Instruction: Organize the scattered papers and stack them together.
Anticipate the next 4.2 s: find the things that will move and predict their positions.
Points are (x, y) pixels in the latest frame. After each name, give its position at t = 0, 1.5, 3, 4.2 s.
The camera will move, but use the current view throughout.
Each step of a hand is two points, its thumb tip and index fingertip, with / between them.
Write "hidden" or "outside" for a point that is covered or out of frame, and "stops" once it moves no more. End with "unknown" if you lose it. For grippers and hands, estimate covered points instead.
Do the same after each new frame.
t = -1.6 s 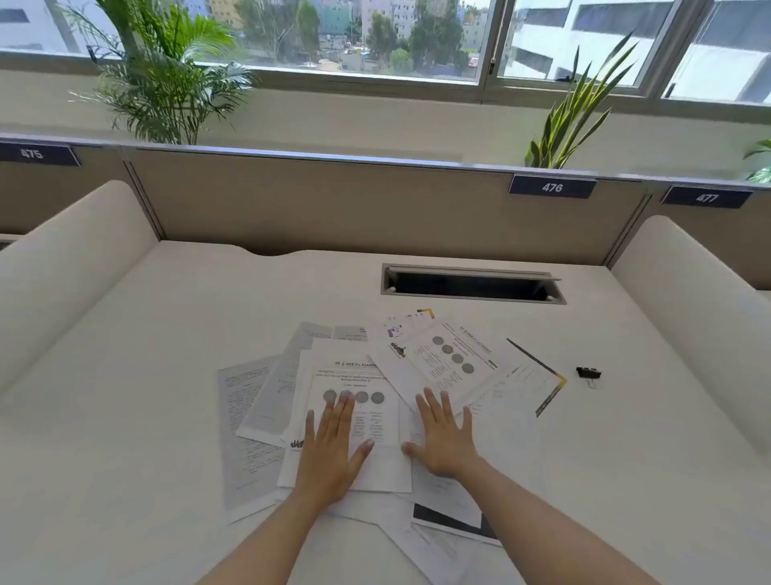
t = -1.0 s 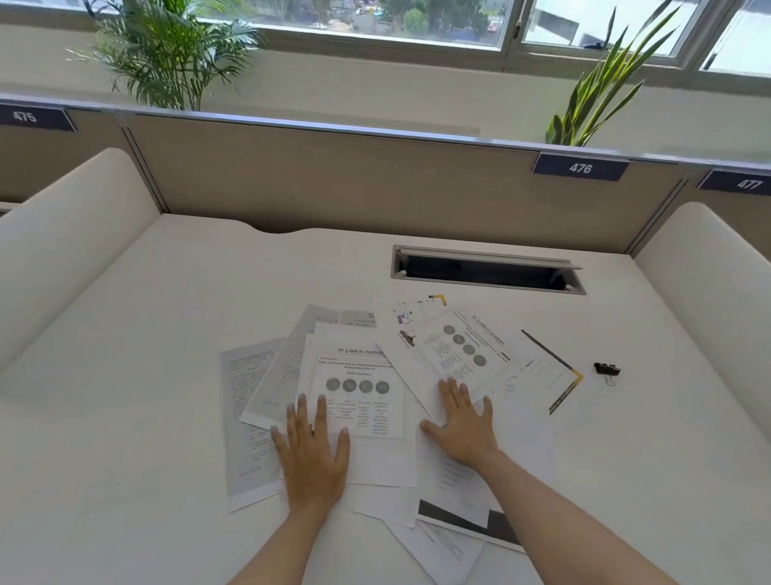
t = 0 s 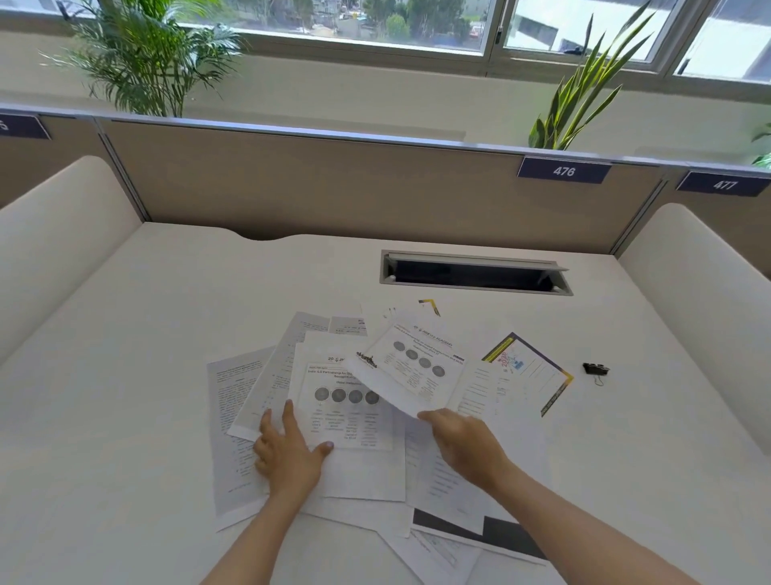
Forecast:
stack of white papers: (347, 417) (413, 433) (374, 427) (318, 372)
sheet with four gray circles: (412, 362) (414, 430) (379, 427) (333, 373)
white handwritten sheet: (482, 416) (482, 416) (499, 440) (506, 446)
sheet with black band: (470, 525) (470, 525) (523, 524) (532, 515)
left hand: (333, 443)/(289, 403) (361, 448)/(354, 420) (342, 437)/(318, 424) (295, 405)/(276, 386)
right hand: (437, 435)/(423, 420) (462, 459)/(486, 427) (419, 487)/(439, 434) (442, 511)/(471, 437)

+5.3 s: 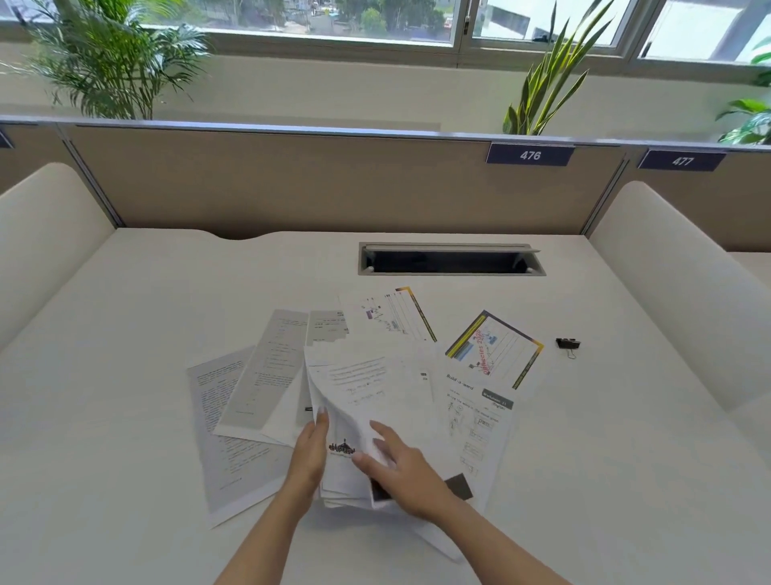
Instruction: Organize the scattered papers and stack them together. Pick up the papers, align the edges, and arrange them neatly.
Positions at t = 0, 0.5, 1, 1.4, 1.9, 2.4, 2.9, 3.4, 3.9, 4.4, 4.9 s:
stack of white papers: (367, 422) (371, 418) (325, 412) (309, 411) (285, 415) (298, 429) (339, 428) (353, 425) (316, 407) (331, 370) (374, 347)
white handwritten sheet: (383, 404) (367, 406) (324, 400) (310, 398) (285, 403) (299, 417) (338, 418) hidden hidden hidden hidden
sheet with black band: (446, 485) (379, 493) (337, 482) (324, 480) (301, 482) (310, 500) (352, 499) hidden hidden hidden hidden
Build-a-word picture worksheet: (470, 440) (470, 440) (443, 418) (439, 408) (437, 402) (443, 404) (406, 391) (364, 421) (318, 411) (332, 380) (373, 356)
left hand: (324, 406)/(334, 413) (329, 430)/(319, 413) (286, 424)/(271, 409) (269, 426)/(254, 409) (244, 432)/(230, 419) (252, 441)/(241, 425) (294, 441)/(284, 424) (320, 427)/(310, 420) (274, 420)/(261, 400) (277, 402)/(268, 380) (325, 371)/(319, 362)
right hand: (354, 454)/(368, 419) (414, 458)/(431, 405) (448, 449)/(451, 401) (392, 473)/(442, 402) (404, 453)/(436, 399) (400, 444)/(432, 398) (397, 421)/(405, 394) (338, 493)/(335, 453) (375, 450)/(384, 420) (380, 378)/(376, 365) (430, 349)/(427, 344)

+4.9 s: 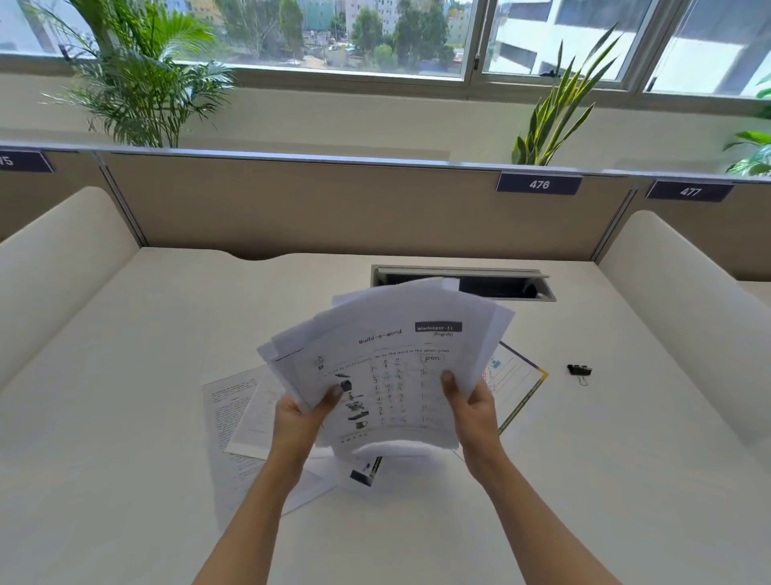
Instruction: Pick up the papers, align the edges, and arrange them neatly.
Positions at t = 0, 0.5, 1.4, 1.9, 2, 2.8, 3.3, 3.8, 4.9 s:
stack of white papers: (388, 368) (402, 381) (415, 383) (418, 389) (419, 388) (413, 381) (444, 360) (500, 385) (441, 385)
Build-a-word picture worksheet: (388, 376) (406, 385) (415, 385) (418, 389) (419, 388) (413, 381) (444, 360) (500, 385) (441, 385)
colorful bordered sheet with drawings: (410, 339) (410, 339) (410, 339) (410, 339) (410, 339) (410, 339) (416, 323) (419, 314) (409, 296)
text sheet with black footer bar: (345, 353) (345, 353) (345, 353) (345, 353) (345, 353) (345, 353) (345, 353) (355, 369) (361, 376)
left hand: (340, 390)/(334, 381) (356, 360)/(341, 348) (349, 333)/(355, 337) (344, 320)/(363, 339) (347, 327)/(358, 330) (379, 411)/(376, 404) (393, 359)/(397, 355) (409, 393)/(371, 360) (410, 384)/(402, 368)
right hand: (444, 371)/(440, 366) (468, 364)/(463, 361) (489, 344)/(471, 344) (495, 327)/(479, 347) (494, 333)/(480, 344) (455, 423)/(441, 415) (488, 403)/(480, 385) (548, 422)/(546, 414) (471, 410)/(497, 382)

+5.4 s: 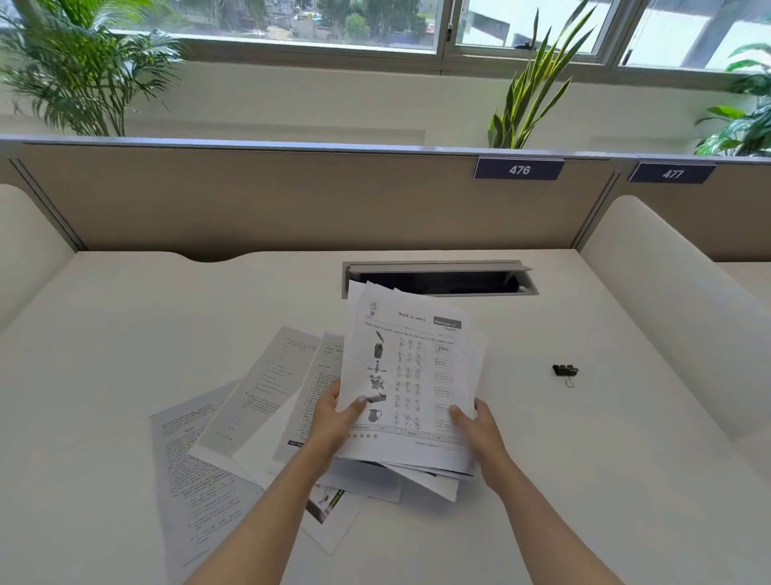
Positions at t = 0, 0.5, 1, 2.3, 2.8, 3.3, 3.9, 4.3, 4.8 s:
stack of white papers: (410, 380) (407, 405) (391, 418) (380, 434) (364, 439) (329, 440) (331, 408) (339, 392) (366, 401)
Build-a-word picture worksheet: (410, 380) (407, 405) (391, 418) (380, 434) (366, 436) (332, 440) (331, 411) (339, 399) (366, 408)
gray lightly printed sheet: (257, 396) (263, 391) (266, 391) (255, 378) (252, 397) (254, 400) hidden hidden hidden
text sheet with black footer bar: (313, 404) (321, 393) (307, 404) (295, 448) (275, 448) hidden hidden hidden hidden
white sheet with dark corner picture: (319, 501) (319, 504) (321, 506) (247, 476) (233, 473) hidden hidden hidden hidden
left hand: (365, 398)/(355, 379) (328, 420)/(286, 394) (327, 445)/(264, 406) (204, 420)/(209, 429) (219, 451)/(218, 462) (278, 463)/(264, 449) (273, 453)/(262, 427) (287, 417)/(277, 397) (311, 397)/(292, 381)
right hand: (452, 408)/(462, 398) (458, 421)/(463, 402) (437, 430)/(447, 403) (443, 453)/(442, 410) (422, 452)/(433, 413) (389, 470)/(403, 420) (386, 440)/(393, 418) (409, 417)/(405, 404) (419, 411)/(425, 388)

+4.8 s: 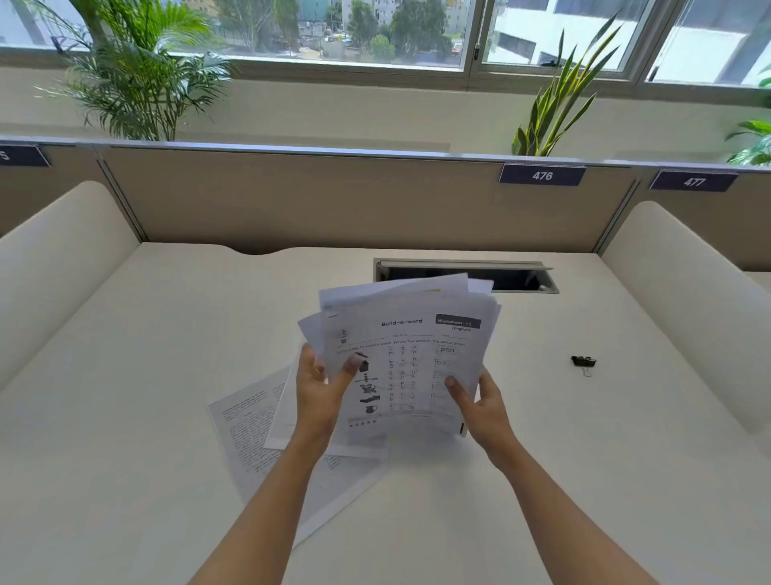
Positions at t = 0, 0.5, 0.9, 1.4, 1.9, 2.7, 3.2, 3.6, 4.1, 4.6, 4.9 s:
stack of white papers: (402, 362) (415, 368) (419, 365) (423, 362) (437, 364) (435, 370) (422, 372) (419, 374) (445, 380) (440, 400) (449, 403)
Build-a-word picture worksheet: (402, 368) (415, 371) (419, 367) (423, 364) (437, 364) (435, 370) (422, 372) (419, 374) (443, 382) (440, 400) (449, 403)
gray sheet with dense text: (277, 464) (277, 464) (277, 464) (277, 464) (277, 464) (277, 464) (277, 464) (277, 464) (280, 460) (313, 440) (352, 445)
pale sheet with faint print: (289, 416) (289, 416) (289, 416) (289, 416) (289, 416) (289, 416) (289, 416) (289, 416) (289, 416) (332, 379) (360, 365)
left hand: (360, 350)/(340, 341) (369, 339)/(348, 332) (345, 297)/(357, 313) (362, 327)/(369, 334) (379, 335)/(387, 333) (349, 309)/(375, 318) (352, 339)/(358, 340) (353, 370)/(356, 369) (294, 465)/(215, 467) (334, 448)/(287, 402) (365, 460)/(321, 397)
right hand: (448, 375)/(453, 358) (469, 347)/(471, 335) (496, 310)/(482, 322) (481, 353)/(474, 340) (493, 361)/(485, 351) (487, 362)/(480, 353) (482, 370)/(468, 362) (473, 398)/(459, 387) (488, 405)/(481, 408) (489, 413)/(483, 409) (501, 413)/(495, 410)

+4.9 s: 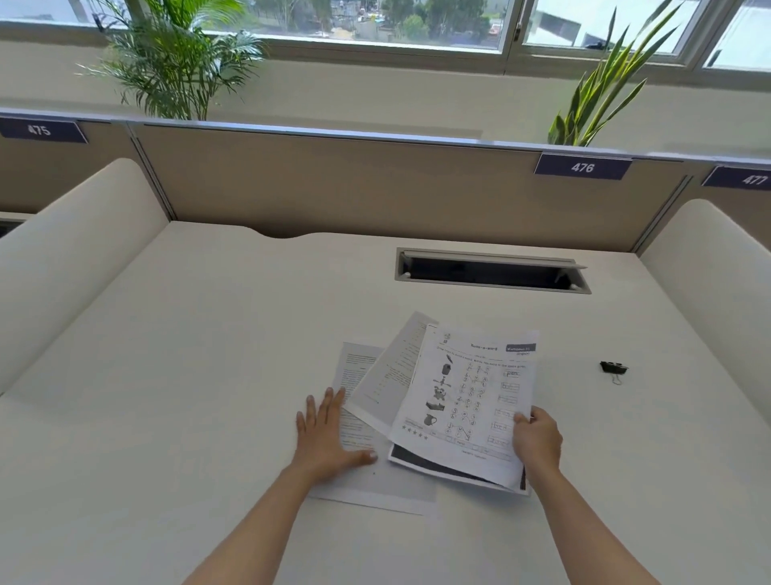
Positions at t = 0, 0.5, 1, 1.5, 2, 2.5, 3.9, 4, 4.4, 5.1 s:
stack of white papers: (467, 402) (437, 396) (407, 404) (397, 413) (400, 414) (425, 351) (435, 371) stops
sheet with black band: (440, 466) (412, 461) hidden hidden hidden hidden hidden hidden hidden hidden
Build-a-word picture worksheet: (467, 402) (437, 396) (407, 404) (397, 411) (400, 410) (422, 357) (435, 374) stops
gray sheet with dense text: (367, 440) (382, 467) (374, 486) (386, 504) (393, 508) (404, 467) hidden hidden hidden hidden
left hand: (379, 453)/(338, 386) (386, 464)/(348, 382) (379, 418)/(323, 376) (371, 410)/(352, 404) (375, 408)/(369, 394) (383, 374)/(381, 367) (383, 306)/(378, 306) (373, 299)/(380, 310) (381, 310)/(376, 334) (392, 349)/(379, 352)
right hand: (521, 416)/(516, 412) (470, 407)/(487, 384) (442, 421)/(472, 386) (441, 427)/(462, 397) (431, 427)/(463, 399) (477, 374)/(474, 366) (514, 326)/(494, 326) (528, 323)/(495, 335) (523, 326)/(497, 331) (503, 365)/(496, 360)

